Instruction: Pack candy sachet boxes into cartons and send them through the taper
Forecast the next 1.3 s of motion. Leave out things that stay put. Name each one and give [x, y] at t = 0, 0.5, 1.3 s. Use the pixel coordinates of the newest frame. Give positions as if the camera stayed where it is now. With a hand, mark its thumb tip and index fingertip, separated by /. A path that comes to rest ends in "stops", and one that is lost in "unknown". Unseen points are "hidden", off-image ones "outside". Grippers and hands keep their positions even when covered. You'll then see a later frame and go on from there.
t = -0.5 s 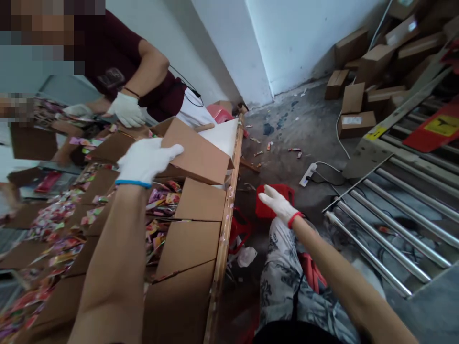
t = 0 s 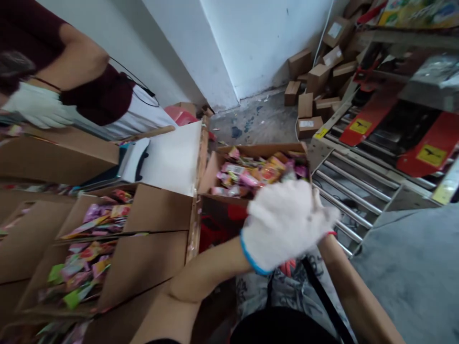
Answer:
brown cardboard box of candy sachets: hidden [361, 211] [358, 201]
left hand: [335, 212]/[300, 206] [430, 279]/[406, 230] [339, 204]/[321, 177]

